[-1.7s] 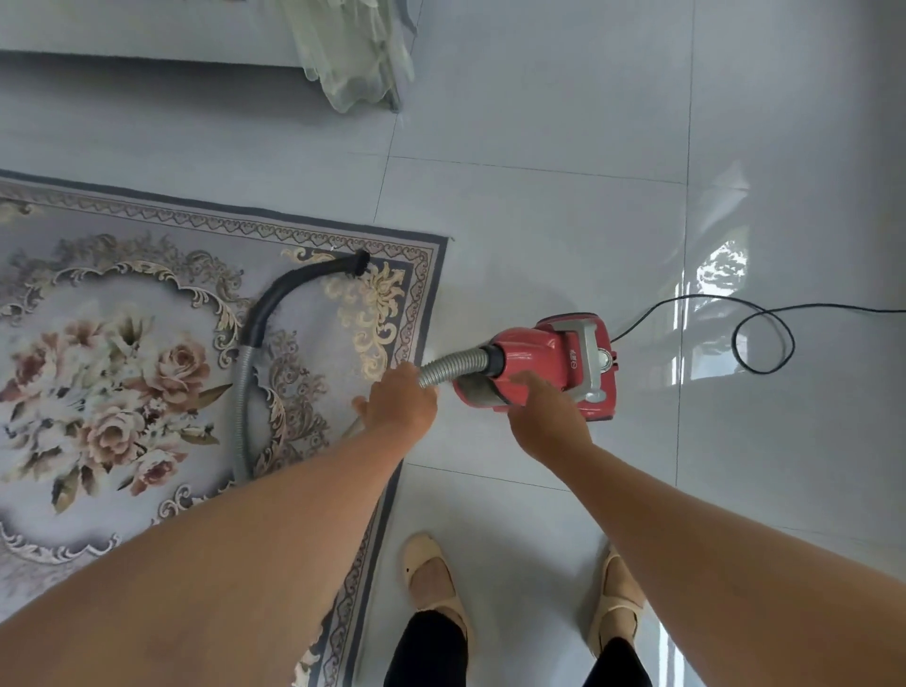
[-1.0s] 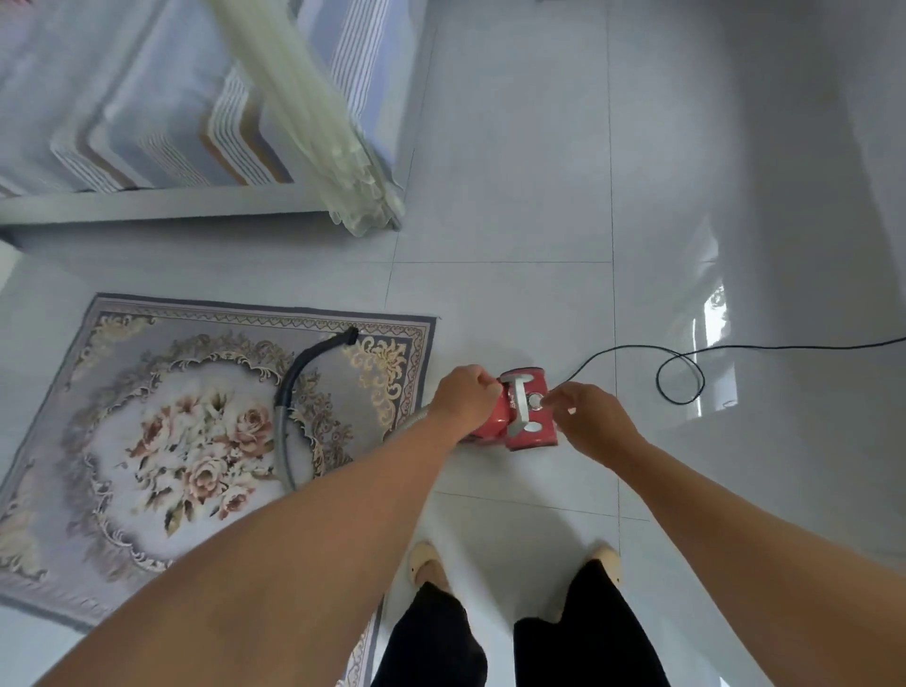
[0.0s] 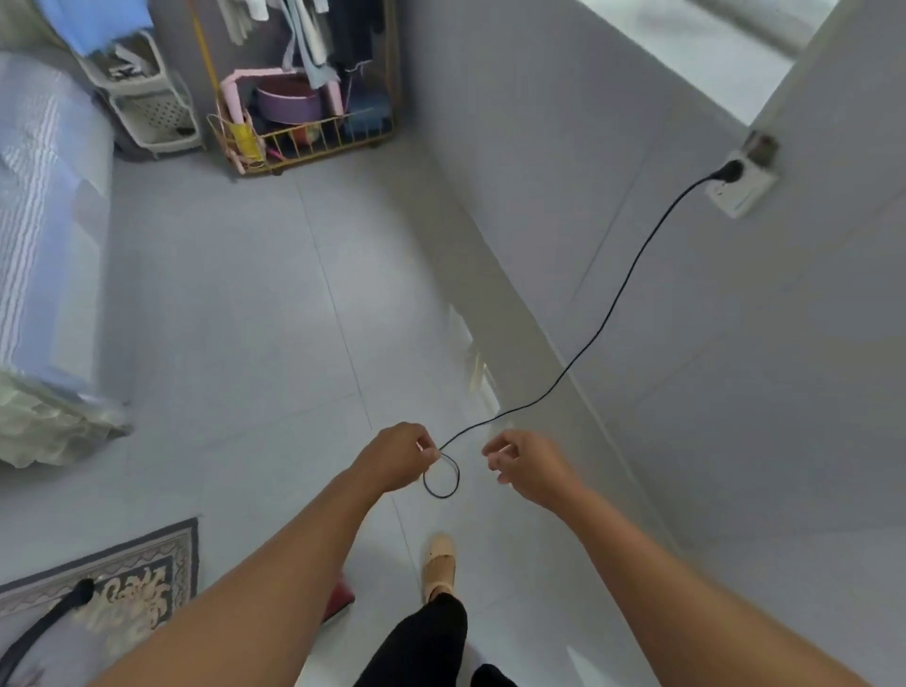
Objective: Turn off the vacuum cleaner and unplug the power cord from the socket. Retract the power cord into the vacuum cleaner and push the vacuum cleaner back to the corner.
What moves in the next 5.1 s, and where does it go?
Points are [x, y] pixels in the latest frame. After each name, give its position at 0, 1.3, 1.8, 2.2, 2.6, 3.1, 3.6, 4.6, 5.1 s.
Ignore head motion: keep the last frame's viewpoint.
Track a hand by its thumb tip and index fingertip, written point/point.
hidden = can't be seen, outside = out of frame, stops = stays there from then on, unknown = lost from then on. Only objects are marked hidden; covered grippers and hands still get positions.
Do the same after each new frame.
black power cord with plug: [728, 173] [728, 173] [728, 173] [730, 170] [733, 169] [735, 166] [687, 181] [556, 277] [410, 372]
left hand: [438, 449]/[433, 456] [728, 143]/[724, 151] [722, 159]/[703, 165] [727, 162]/[721, 179] [734, 160]/[736, 172] [730, 164]/[735, 171] [679, 180]/[686, 186] [565, 271]/[562, 276] [418, 367]/[420, 372]
right hand: [496, 456]/[486, 459] [746, 169]/[735, 170] [759, 176]/[768, 170] [756, 169]/[762, 175] [775, 158]/[772, 176] [772, 164]/[775, 173] [765, 163]/[773, 176] [569, 305]/[573, 308] [438, 382]/[443, 385]

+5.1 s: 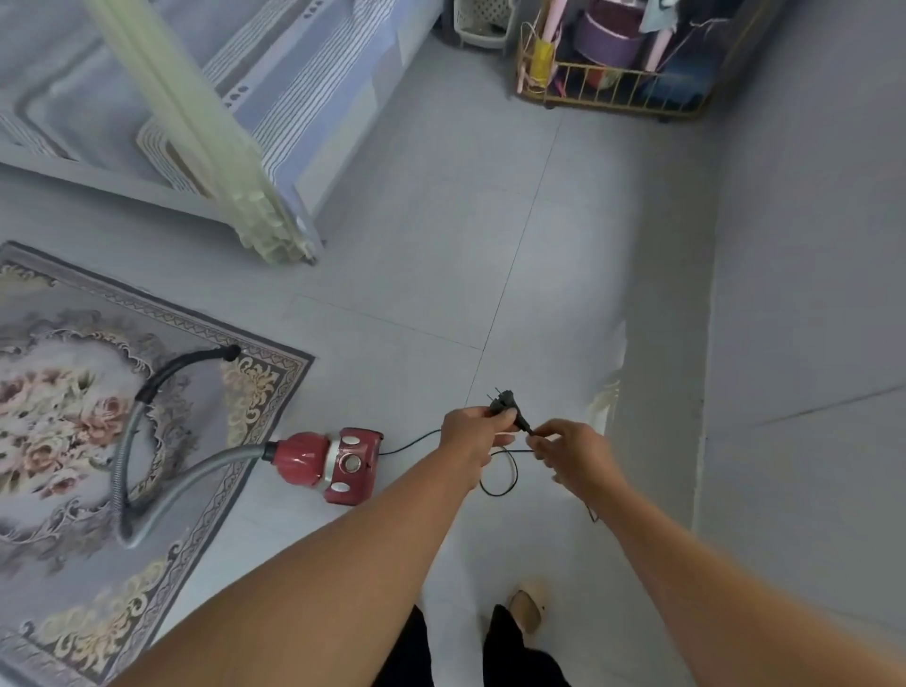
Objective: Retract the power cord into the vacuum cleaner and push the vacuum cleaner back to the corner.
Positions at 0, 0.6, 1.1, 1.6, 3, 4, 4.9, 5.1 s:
black power cord with plug: [507, 407] [388, 394] [385, 408] [374, 395] [368, 409] [368, 409] [359, 397] [359, 390]
left hand: [515, 412]/[515, 415] [374, 397]/[382, 399] [370, 438]/[376, 438] [332, 435]/[325, 431] [329, 426]/[330, 434] stops
right hand: [526, 437]/[528, 444] [403, 413]/[404, 420] [402, 408]/[405, 414] [386, 399]/[388, 406] [361, 448]/[344, 430] [345, 435]/[360, 443] stops

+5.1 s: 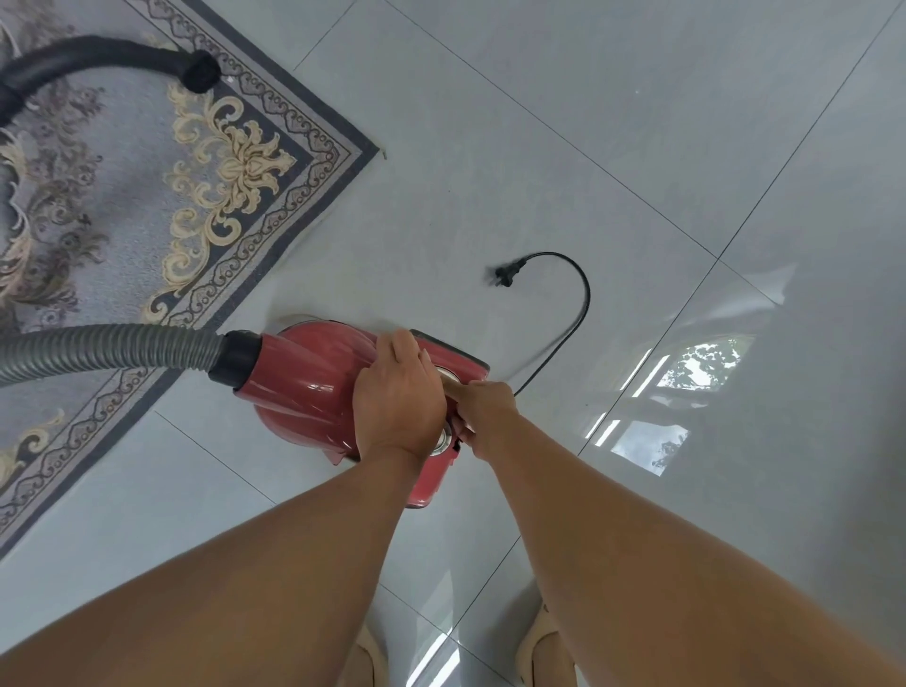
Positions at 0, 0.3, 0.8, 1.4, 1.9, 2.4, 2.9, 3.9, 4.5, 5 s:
red canister vacuum cleaner: [354, 397] [354, 397] [354, 397] [363, 399] [374, 400] [393, 409] [639, 338] outside outside outside
gray ribbed vacuum hose with black handle: [71, 348] [71, 348] [71, 348] [71, 348] outside outside outside hidden hidden hidden
left hand: [411, 350]/[406, 365] [408, 350]/[407, 364] [410, 350]/[408, 364] [414, 359]/[410, 366] [207, 360]/[224, 323] [205, 391]/[218, 357] [545, 301]/[533, 236] outside outside outside
right hand: [426, 379]/[458, 397] [421, 378]/[462, 385] [421, 378]/[460, 388] [434, 402]/[418, 419] [378, 412]/[373, 426] [409, 405]/[408, 412] [852, 287]/outside outside outside outside

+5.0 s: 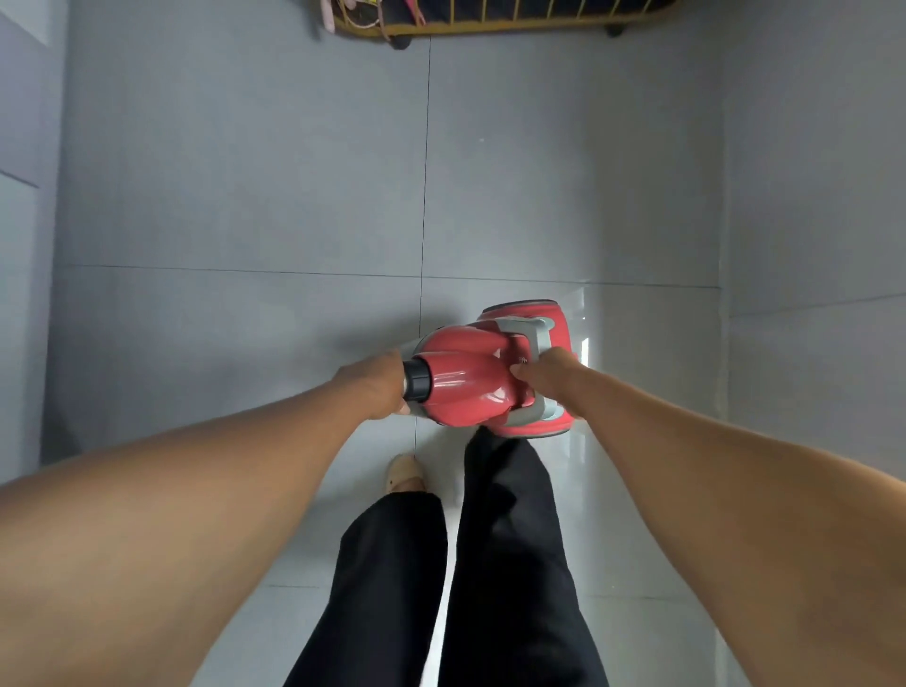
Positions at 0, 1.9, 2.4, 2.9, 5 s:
red canister vacuum cleaner: [491, 373] [551, 78] [513, 82] [492, 136] [595, 61]
gray ribbed vacuum hose with black handle: hidden hidden [336, 117] [331, 261] [492, 14]
left hand: [407, 406]/[394, 371] [499, 69]/[489, 59] [442, 73]/[429, 69] [447, 198]/[432, 199] [531, 12]/outside
right hand: [514, 366]/[529, 377] [587, 11]/[588, 29] [526, 25]/[532, 44] [487, 79]/[503, 87] [628, 14]/[630, 35]

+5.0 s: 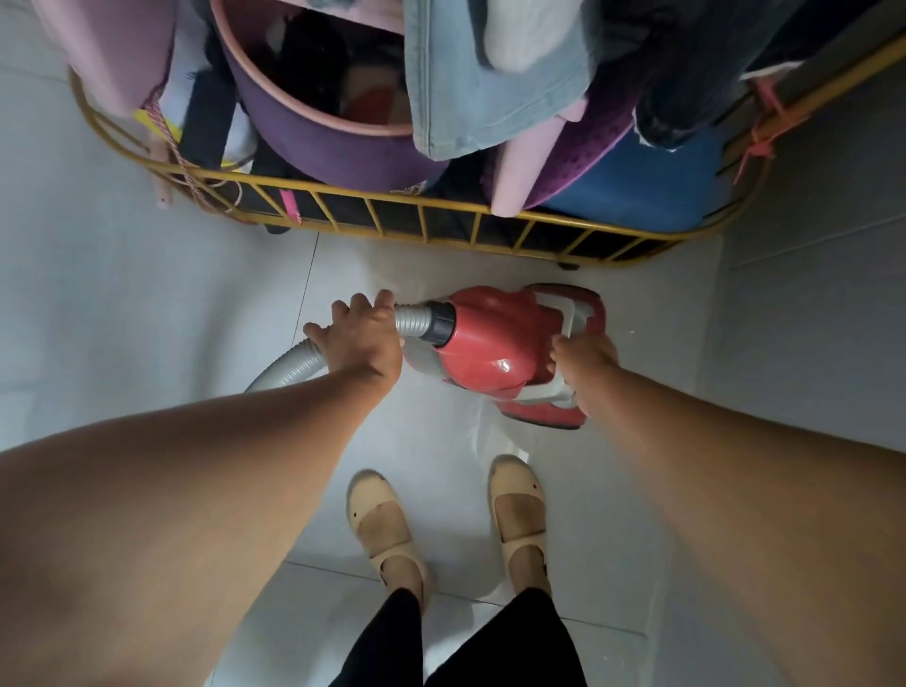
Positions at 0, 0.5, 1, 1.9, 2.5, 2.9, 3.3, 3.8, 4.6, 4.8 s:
red canister vacuum cleaner: [512, 347] [560, 340] [546, 351] stops
gray ribbed vacuum hose with black handle: [290, 368] [348, 355] [395, 331] [232, 490] [80, 514] outside [328, 679] outside outside outside
left hand: [385, 333]/[382, 302] [452, 316]/[453, 287] [370, 361]/[367, 333] [213, 599]/[191, 584] [120, 568]/[77, 585] [41, 602]/[61, 614] [62, 554]/[107, 558] [272, 618]/[255, 541] outside outside
right hand: [550, 337]/[557, 347] [615, 325]/[635, 331] [513, 375]/[522, 363] [277, 428]/[261, 435] outside outside/[240, 682] [517, 648]/[504, 618] outside/[574, 682] outside outside

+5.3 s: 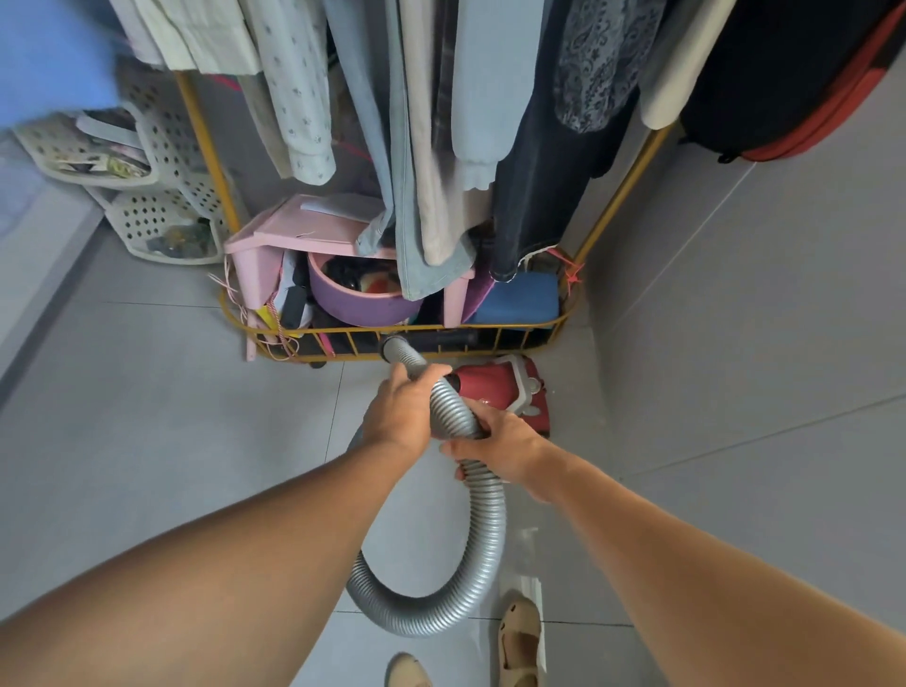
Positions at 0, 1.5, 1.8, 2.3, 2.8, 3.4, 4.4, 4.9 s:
gray ribbed vacuum hose with black handle: [481, 545] [544, 442] [555, 439] [547, 434] [550, 442] [553, 399] [532, 385] [532, 391]
left hand: [422, 405]/[445, 363] [437, 342]/[405, 328] [456, 345]/[428, 341] [446, 337]/[422, 339] [448, 350]/[424, 361] [421, 385]/[400, 406] [410, 400]/[403, 413] [398, 397]/[402, 417]
right hand: [442, 449]/[439, 409] [540, 374]/[545, 355] [547, 370]/[552, 358] [523, 353]/[527, 343] [510, 362]/[525, 348] [440, 407]/[444, 427] [461, 435]/[465, 437] [465, 430]/[492, 440]

